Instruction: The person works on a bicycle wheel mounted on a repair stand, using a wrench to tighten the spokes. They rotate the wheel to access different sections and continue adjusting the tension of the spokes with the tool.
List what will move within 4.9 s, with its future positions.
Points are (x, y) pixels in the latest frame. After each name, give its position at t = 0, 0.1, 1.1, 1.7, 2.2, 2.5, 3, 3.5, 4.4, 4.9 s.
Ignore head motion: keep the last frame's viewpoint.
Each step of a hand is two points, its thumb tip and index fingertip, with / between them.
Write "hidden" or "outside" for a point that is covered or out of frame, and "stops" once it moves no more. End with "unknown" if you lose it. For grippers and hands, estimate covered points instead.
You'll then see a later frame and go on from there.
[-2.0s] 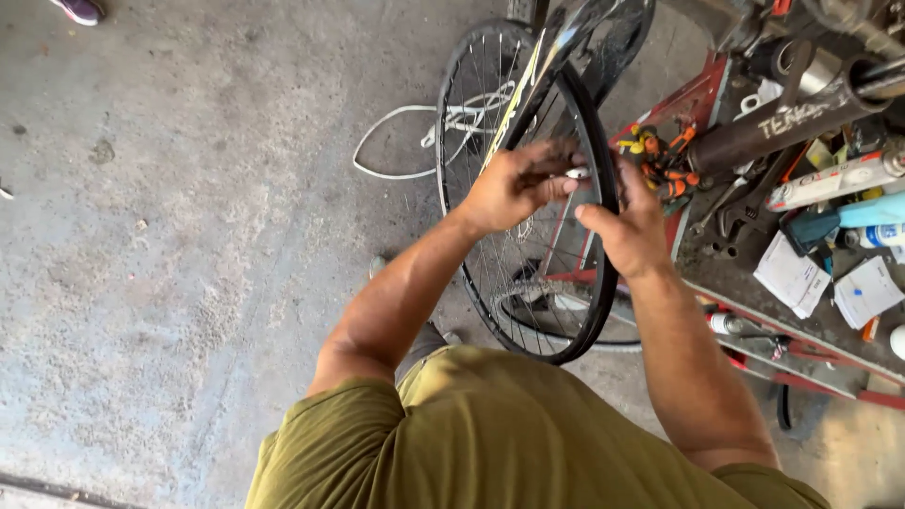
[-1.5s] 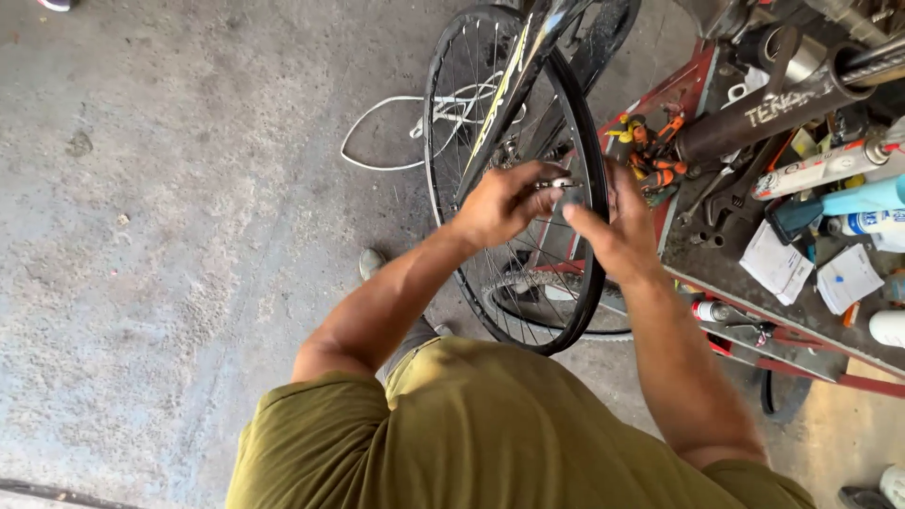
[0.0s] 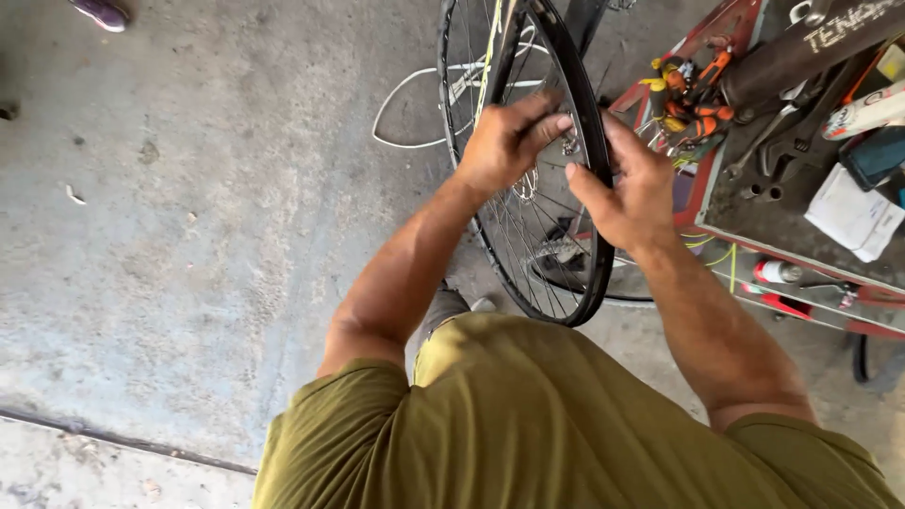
black spoked bicycle wheel without tire: (525, 141) (527, 138) (531, 163) (505, 148) (491, 141) (496, 136) (488, 136) (502, 147) (499, 142) (509, 148)
small silver spoke wrench: (567, 139) (570, 142) (486, 211) (503, 164) (535, 130) (546, 128) (562, 130) (550, 164) (549, 126) (560, 124)
left hand: (568, 120)/(572, 105) (570, 136)/(579, 124) (507, 225)/(488, 214) (516, 184)/(507, 168) (545, 153)/(532, 121) (553, 151)/(539, 117) (568, 156)/(564, 141) (551, 161)/(560, 154) (561, 149)/(546, 113) (575, 153)/(560, 112)
right hand: (575, 165)/(587, 112) (575, 178)/(592, 126) (508, 278)/(528, 231) (530, 226)/(566, 184) (540, 192)/(560, 141) (547, 194)/(561, 142) (542, 198)/(575, 119) (551, 224)/(590, 171) (545, 187)/(573, 130) (548, 195)/(586, 129)

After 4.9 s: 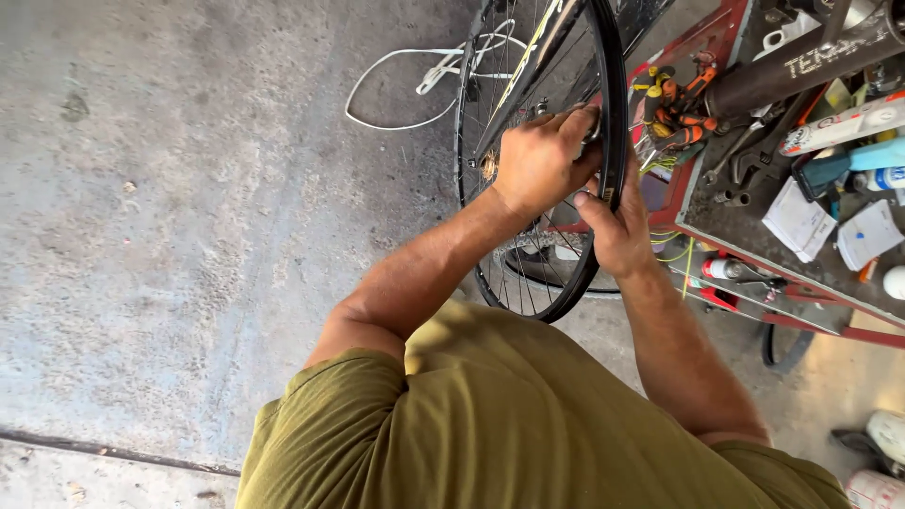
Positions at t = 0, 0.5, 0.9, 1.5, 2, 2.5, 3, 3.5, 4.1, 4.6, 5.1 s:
small silver spoke wrench: (593, 127) (600, 160) (604, 181) (583, 163) (601, 118) (600, 122) (583, 155) (590, 110) (595, 113) (598, 132) (589, 172)
left hand: (603, 155)/(596, 116) (602, 168)/(607, 141) (605, 183)/(612, 170) (594, 186)/(588, 164) (615, 131)/(601, 103) (600, 139)/(609, 105) (588, 171)/(589, 158) (607, 131)/(592, 94) (613, 120)/(592, 93) (599, 144)/(607, 115) (585, 181)/(590, 167)
right hand: (575, 193)/(617, 134) (581, 193)/(615, 127) (591, 203)/(626, 144) (597, 163)/(599, 105) (604, 171)/(599, 138) (603, 178)/(616, 107) (590, 163)/(613, 105) (602, 158)/(592, 138) (600, 155)/(603, 98) (581, 179)/(604, 108) (604, 190)/(618, 131)

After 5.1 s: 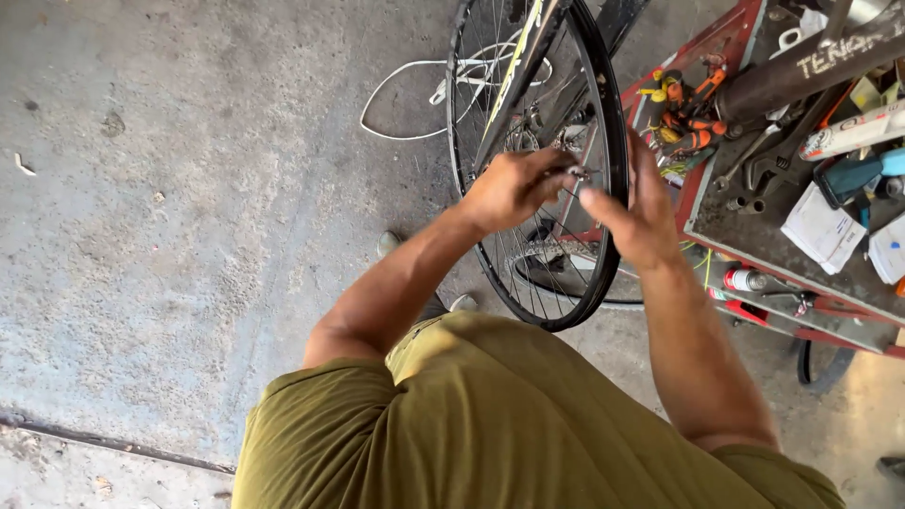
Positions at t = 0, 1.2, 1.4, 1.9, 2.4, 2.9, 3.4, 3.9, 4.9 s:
small silver spoke wrench: (575, 174) (571, 114) (575, 114) (583, 110) (585, 128) (570, 104) (581, 97) (574, 96) (571, 162)
left hand: (571, 183)/(577, 169) (588, 136)/(571, 105) (589, 136)/(572, 103) (589, 123)/(600, 103) (584, 125)/(587, 116) (581, 131)/(560, 109) (599, 111)/(580, 86) (587, 111)/(584, 84) (578, 184)/(573, 163)
right hand: (586, 192)/(603, 131) (585, 163)/(588, 117) (583, 161)/(582, 123) (583, 170)/(613, 95) (588, 183)/(608, 133) (582, 142)/(563, 115) (594, 146)/(584, 119) (583, 149)/(586, 81) (585, 147)/(602, 96)

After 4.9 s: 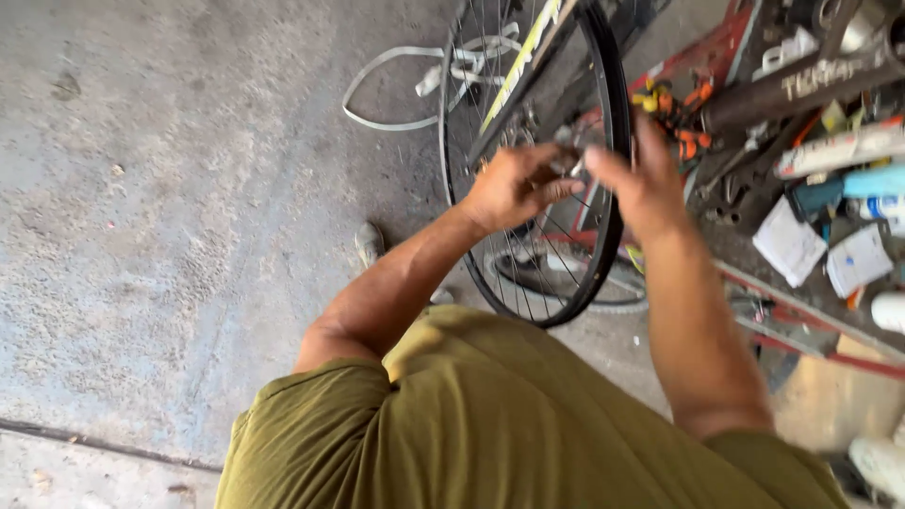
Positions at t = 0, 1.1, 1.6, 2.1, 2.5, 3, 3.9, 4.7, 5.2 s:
black spoked bicycle wheel without tire: (533, 150) (533, 149) (534, 153) (535, 146) (558, 163) (573, 163) (532, 144) stops
small silver spoke wrench: (574, 167) (585, 114) (574, 154) (575, 106) (519, 129) (515, 106) (566, 158) (571, 95) (568, 95)
left hand: (580, 190)/(576, 168) (585, 129)/(592, 104) (579, 167)/(582, 151) (593, 131)/(570, 95) (552, 131)/(541, 95) (519, 118)/(513, 108) (573, 185)/(563, 166) (589, 111)/(569, 84) (575, 106)/(578, 91)
right hand: (591, 153)/(607, 104) (588, 171)/(598, 102) (580, 172)/(615, 103) (570, 144)/(572, 121) (557, 148)/(564, 112) (556, 178)/(578, 89) (577, 151)/(579, 100) (588, 158)/(582, 110) (577, 165)/(588, 90)

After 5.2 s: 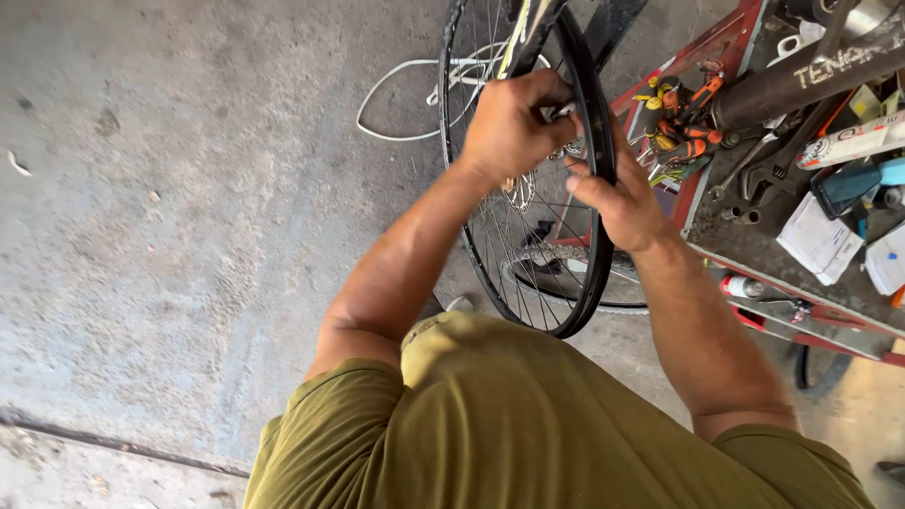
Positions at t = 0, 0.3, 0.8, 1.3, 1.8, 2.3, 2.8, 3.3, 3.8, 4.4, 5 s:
small silver spoke wrench: (563, 110) (569, 151) (579, 158) (557, 152) (573, 144) (573, 143) (573, 153) (567, 186) (563, 137) (569, 140) (563, 135)
left hand: (571, 121)/(573, 106) (573, 166)/(575, 130) (572, 159)/(585, 144) (575, 173)/(552, 137) (594, 160)/(574, 132) (579, 166)/(576, 124) (573, 166)/(583, 136) (560, 193)/(570, 176) (580, 161)/(564, 126) (582, 156)/(566, 121) (572, 139)/(565, 128)
right hand: (574, 182)/(584, 105) (574, 193)/(599, 112) (579, 196)/(593, 162) (564, 185)/(569, 139) (565, 185)/(568, 161) (572, 186)/(582, 161) (565, 207)/(591, 138) (565, 215)/(607, 147) (570, 187)/(560, 159) (569, 185)/(580, 156) (566, 181)/(598, 112)

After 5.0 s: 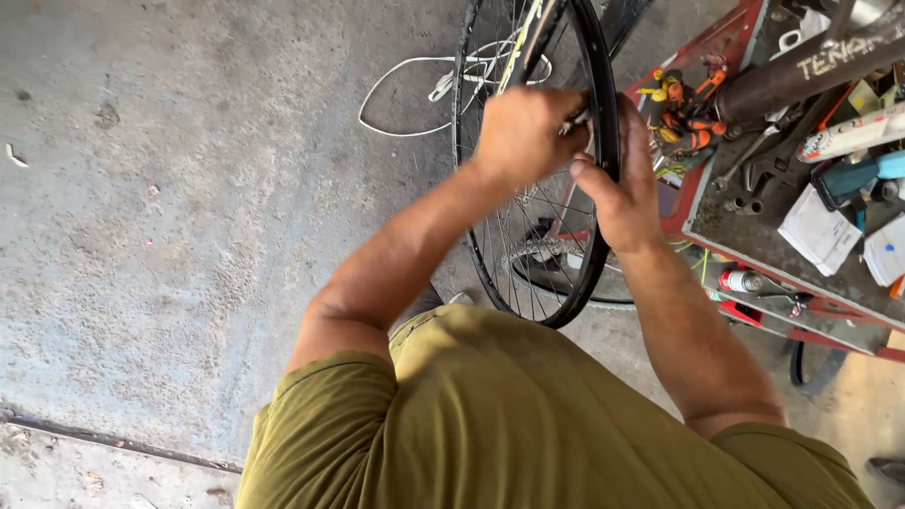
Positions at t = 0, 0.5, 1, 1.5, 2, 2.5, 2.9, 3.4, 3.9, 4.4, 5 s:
small silver spoke wrench: (574, 122) (582, 132) (572, 172) (578, 120) (582, 118) (582, 133) (583, 147) (561, 134) (575, 127) (571, 128) (573, 142)
left hand: (583, 125)/(576, 115) (584, 127)/(590, 103) (585, 196)/(578, 176) (594, 142)/(586, 100) (600, 129)/(580, 100) (583, 147)/(592, 116) (581, 148)/(589, 127) (576, 159)/(558, 136) (593, 139)/(575, 109) (579, 142)/(577, 105) (571, 156)/(577, 125)
right hand: (579, 164)/(612, 96) (580, 193)/(598, 129) (578, 164)/(595, 105) (588, 176)/(579, 147) (586, 165)/(599, 121) (562, 183)/(591, 94) (578, 192)/(597, 150) (569, 145)/(577, 105) (574, 151)/(573, 144) (572, 152)/(585, 110) (560, 191)/(591, 115)

